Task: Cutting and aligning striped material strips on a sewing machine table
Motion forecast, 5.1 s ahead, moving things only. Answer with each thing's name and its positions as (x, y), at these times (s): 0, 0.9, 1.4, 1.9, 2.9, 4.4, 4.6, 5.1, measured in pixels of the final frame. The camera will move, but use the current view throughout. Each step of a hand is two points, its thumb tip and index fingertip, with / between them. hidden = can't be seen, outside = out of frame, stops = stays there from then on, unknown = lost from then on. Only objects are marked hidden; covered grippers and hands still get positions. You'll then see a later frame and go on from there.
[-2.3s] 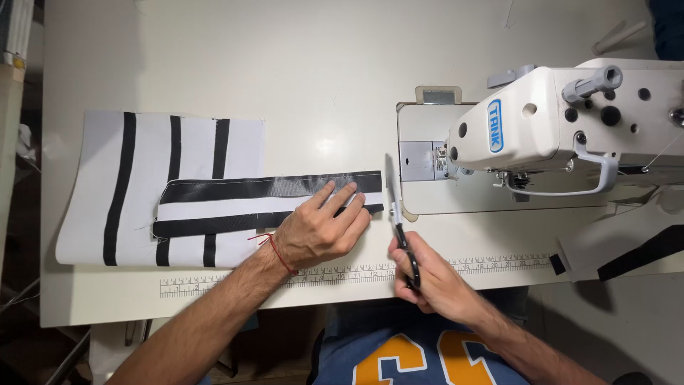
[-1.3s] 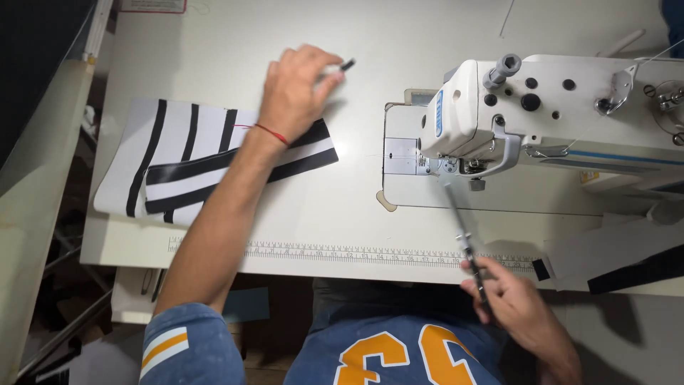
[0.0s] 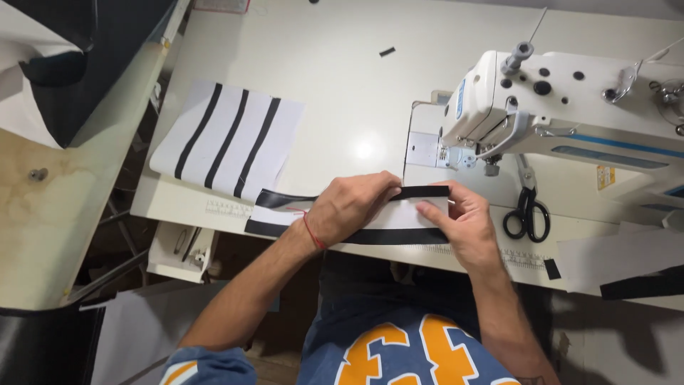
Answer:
long white strip with black edges: (363, 219) (400, 257) (428, 273) (428, 252) (427, 253) (430, 239) stops
left hand: (394, 191)/(396, 189) (344, 221)/(358, 212) (427, 232)/(433, 226) (442, 202)/(443, 195) (444, 175)/(441, 170) (432, 230)/(444, 171) (432, 226)/(440, 174) (430, 213)/(443, 165)
right hand: (418, 205)/(421, 190) (470, 266)/(474, 259) (426, 240)/(437, 239) (439, 228)/(454, 225) (436, 234)/(445, 199) (439, 223)/(447, 166) (442, 211)/(445, 172) (448, 203)/(447, 171)

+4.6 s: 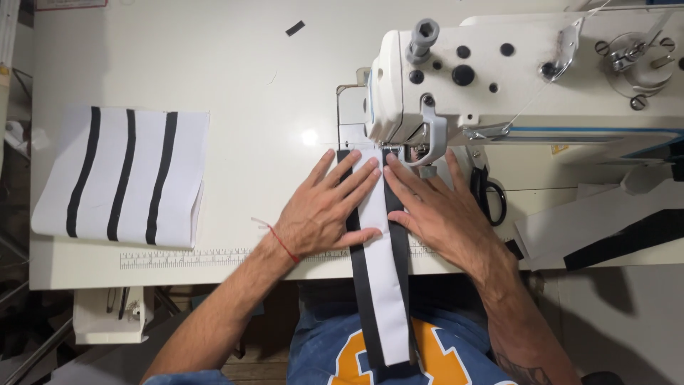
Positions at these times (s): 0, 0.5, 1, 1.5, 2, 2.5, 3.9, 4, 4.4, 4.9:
long white strip with black edges: (379, 260) (378, 255) (378, 253) (377, 252) (376, 251) (380, 254) (393, 271) (420, 309) (411, 279) (392, 256)
left hand: (380, 235)/(381, 173) (377, 220)/(382, 162) (378, 220)/(384, 158) (373, 227)/(387, 181) (367, 266)/(378, 243) (379, 284)/(372, 274) (397, 218)/(408, 175) (377, 218)/(389, 173) (369, 180)/(368, 132) (394, 211)/(401, 181)
right hand: (391, 215)/(386, 169) (396, 201)/(389, 166) (397, 198)/(390, 160) (393, 201)/(391, 165) (398, 253)/(387, 239) (404, 282)/(387, 279) (402, 245)/(402, 230) (404, 263)/(399, 253) (407, 220)/(408, 205) (395, 180)/(392, 160)

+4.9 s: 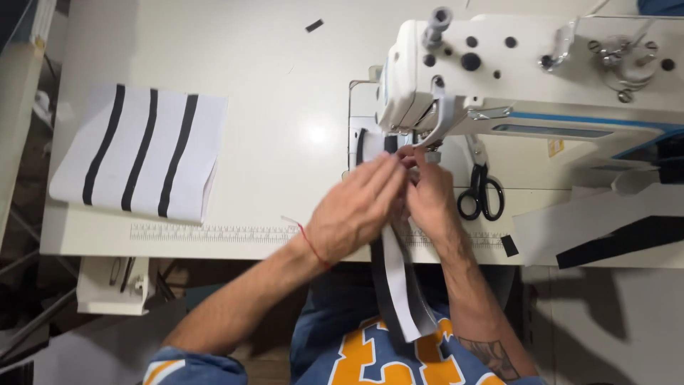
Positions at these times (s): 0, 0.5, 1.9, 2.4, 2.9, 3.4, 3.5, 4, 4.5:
long white strip with black edges: (393, 242) (387, 250) (378, 234) (377, 229) (377, 230) (376, 231) (376, 230) (374, 231) (379, 227)
left hand: (398, 197)/(406, 168) (392, 210)/(389, 176) (381, 197)/(392, 154) (379, 199)/(393, 160) (381, 198)/(395, 159) (380, 198)/(391, 160) (379, 199)/(389, 161) (378, 201)/(393, 162) (386, 205)/(396, 175)
right hand: (399, 171)/(398, 153) (396, 177)/(394, 151) (395, 166)/(396, 142) (403, 151)/(420, 156) (442, 151)/(449, 136) (553, 192)/(592, 178) (551, 194)/(579, 182) (457, 196)/(459, 179) (399, 213)/(390, 205)

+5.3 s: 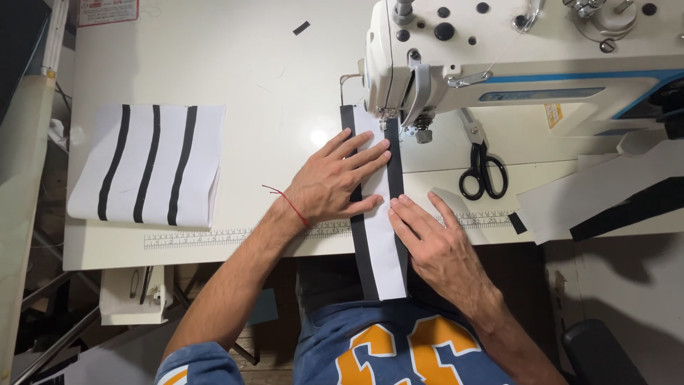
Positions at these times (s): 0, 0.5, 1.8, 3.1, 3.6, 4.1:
long white strip with black edges: (377, 203) (376, 182) (371, 136) (364, 88) (358, 80) (357, 66)
left hand: (382, 198)/(391, 154) (380, 174)/(391, 146) (387, 200)/(393, 161) (381, 176)/(384, 165) (373, 162)/(378, 154) (371, 146)/(377, 139)
right hand: (416, 235)/(389, 214) (415, 230)/(390, 213) (402, 222)/(389, 195) (408, 200)/(392, 171) (407, 190)/(391, 162) (403, 176)/(389, 146)

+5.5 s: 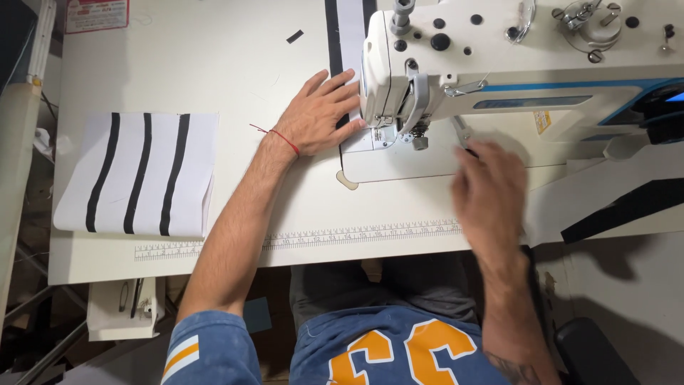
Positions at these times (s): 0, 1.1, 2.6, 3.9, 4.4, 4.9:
long white strip with black edges: (351, 51) (283, 97) (253, 171) (262, 162) (266, 170) (269, 192)
black-handled scissors: (466, 141) (453, 234) (414, 185) (433, 191) stops
plain white fabric strip: (588, 194) (588, 194) (588, 194) (621, 182) (662, 204) (616, 298)
left hand: (363, 123)/(365, 104) (263, 91)/(251, 85) (308, 223)/(281, 169) (254, 136)/(245, 128) (262, 103)/(238, 79) (260, 106)/(249, 89)
right hand: (460, 170)/(456, 148) (442, 275)/(430, 250) (411, 220)/(404, 187) (532, 223)/(533, 204) outside (670, 285)/(662, 276)

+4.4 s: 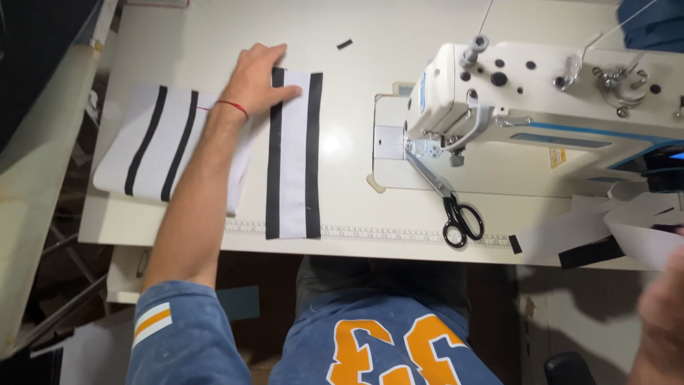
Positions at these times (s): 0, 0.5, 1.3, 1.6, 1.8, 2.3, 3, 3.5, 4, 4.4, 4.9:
long white strip with black edges: (294, 155) (297, 175) (302, 214) (294, 230) (298, 221) (341, 209) (365, 205) stops
plain white fabric strip: (647, 241) (598, 317) (345, 207) (338, 217) (337, 208) (371, 205) (387, 207) stops
left hand: (302, 92)/(283, 65) (304, 94)/(296, 76) (315, 190)/(314, 130) (324, 174)/(332, 163) (318, 166)/(323, 159) (372, 143)/(377, 144) (395, 153)/(392, 148) (402, 151)/(398, 144) (397, 144)/(393, 136) stops
right hand: (674, 273)/(668, 287) (649, 308)/(642, 300) (343, 162)/(355, 169) (344, 191)/(368, 165) (341, 220)/(344, 214) (379, 225)/(386, 230) (412, 210)/(413, 189) (424, 191)/(428, 171) (400, 201)/(406, 170) (398, 198)/(405, 168) (418, 182)/(422, 164)

